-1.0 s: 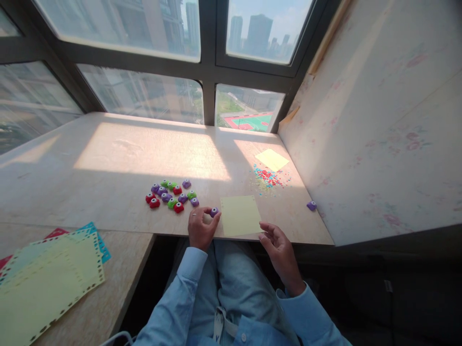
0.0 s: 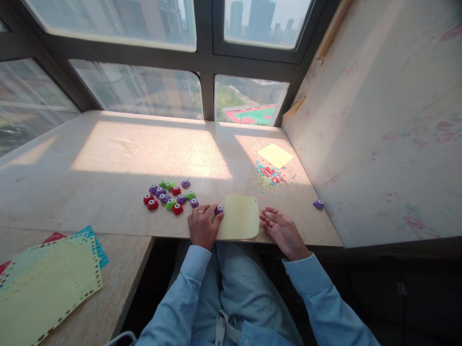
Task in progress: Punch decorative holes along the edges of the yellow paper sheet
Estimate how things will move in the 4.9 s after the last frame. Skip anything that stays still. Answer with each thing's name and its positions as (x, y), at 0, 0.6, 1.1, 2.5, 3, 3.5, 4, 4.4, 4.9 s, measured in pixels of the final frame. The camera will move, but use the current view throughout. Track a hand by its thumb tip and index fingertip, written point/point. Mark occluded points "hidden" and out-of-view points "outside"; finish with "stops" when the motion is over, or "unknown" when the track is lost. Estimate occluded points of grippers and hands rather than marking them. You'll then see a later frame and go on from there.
right hand: (267, 213)/(267, 210) (257, 206)/(257, 210) (257, 203)/(255, 208) (254, 204)/(250, 208) (246, 219)/(241, 211) stops

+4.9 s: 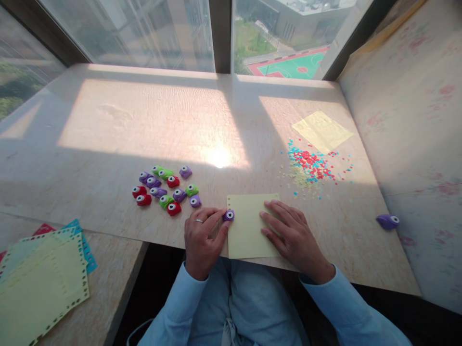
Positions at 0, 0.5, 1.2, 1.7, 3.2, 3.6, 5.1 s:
purple craft punch: (228, 215) (228, 215) (228, 219) (229, 220) (228, 216) hidden (291, 251)
left hand: (227, 221)/(226, 211) (226, 221)/(222, 209) (221, 204)/(207, 220) (240, 209)/(208, 217) (240, 207)/(219, 220) unknown
right hand: (266, 229)/(260, 216) (275, 226)/(273, 205) (287, 216)/(282, 205) (288, 216)/(281, 207) (275, 222)/(268, 215) (275, 222)/(269, 216) (295, 278)/(290, 245)

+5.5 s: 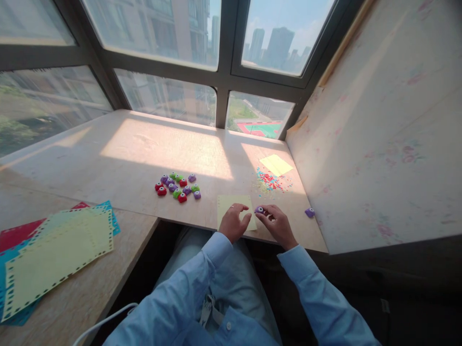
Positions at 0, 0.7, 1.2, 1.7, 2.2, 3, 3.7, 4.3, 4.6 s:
purple craft punch: (260, 210) (257, 204) (256, 203) (257, 205) (256, 204) (252, 202) stops
right hand: (258, 213)/(257, 209) (260, 205)/(254, 200) (259, 205)/(252, 201) (259, 206)/(252, 202) (257, 205)/(251, 201) (252, 203)/(250, 200) (252, 202)/(252, 201) (251, 202)/(254, 200) (253, 196)/(257, 198)

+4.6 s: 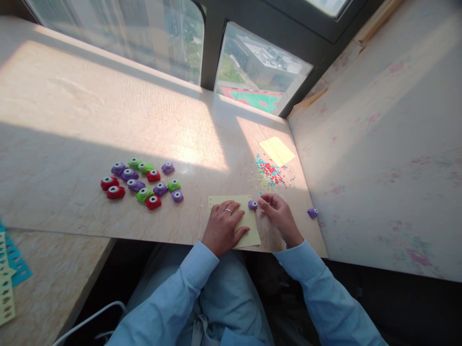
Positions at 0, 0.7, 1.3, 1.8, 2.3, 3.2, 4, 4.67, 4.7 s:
purple craft punch: (253, 205) (252, 206) (252, 205) (251, 206) (253, 204) (263, 210) (305, 214) (306, 219) (306, 219)
right hand: (259, 201)/(260, 199) (253, 202)/(254, 203) (252, 202)/(254, 203) (252, 203)/(255, 204) (250, 202)/(254, 198) (266, 205)/(262, 204) (305, 210)/(304, 209) (304, 215)/(299, 204) (302, 215)/(295, 204)

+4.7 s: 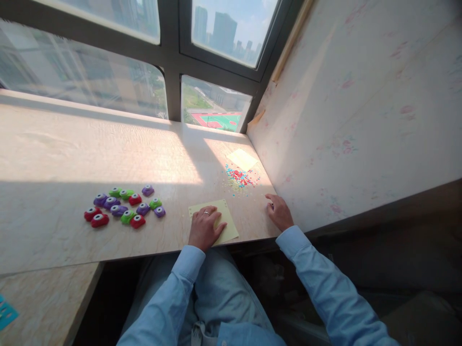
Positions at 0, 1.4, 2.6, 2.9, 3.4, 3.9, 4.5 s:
purple craft punch: (160, 211) (160, 211) (162, 211) (167, 212) stops
left hand: (223, 222)/(222, 217) (222, 225)/(224, 217) (164, 222)/(159, 209) (167, 216)/(163, 211) (184, 219)/(183, 219) stops
right hand: (269, 205)/(263, 198) (232, 215)/(230, 211) (233, 215)/(230, 213) (234, 215)/(230, 213) (234, 215)/(230, 213) (234, 215)/(230, 213) (239, 216)/(235, 212)

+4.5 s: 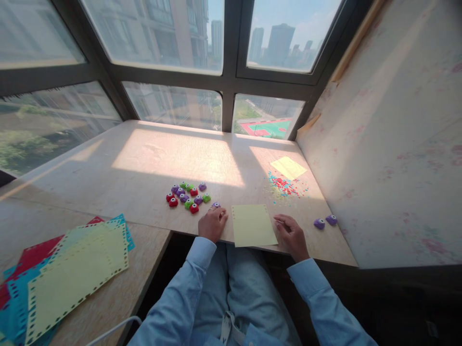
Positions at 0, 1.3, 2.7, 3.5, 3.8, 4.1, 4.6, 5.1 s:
purple craft punch: (216, 206) (216, 206) (216, 207) (231, 213) stops
left hand: (225, 214)/(225, 214) (237, 220)/(243, 225) (218, 213)/(220, 204) (231, 216)/(236, 209) (232, 216)/(235, 210) (231, 216)/(234, 210) stops
right hand: (278, 222)/(274, 218) (248, 225)/(244, 228) (269, 226)/(269, 218) (265, 232)/(266, 219) (259, 250)/(258, 231) (262, 243)/(258, 239) (268, 235)/(262, 232) (259, 236)/(255, 234)

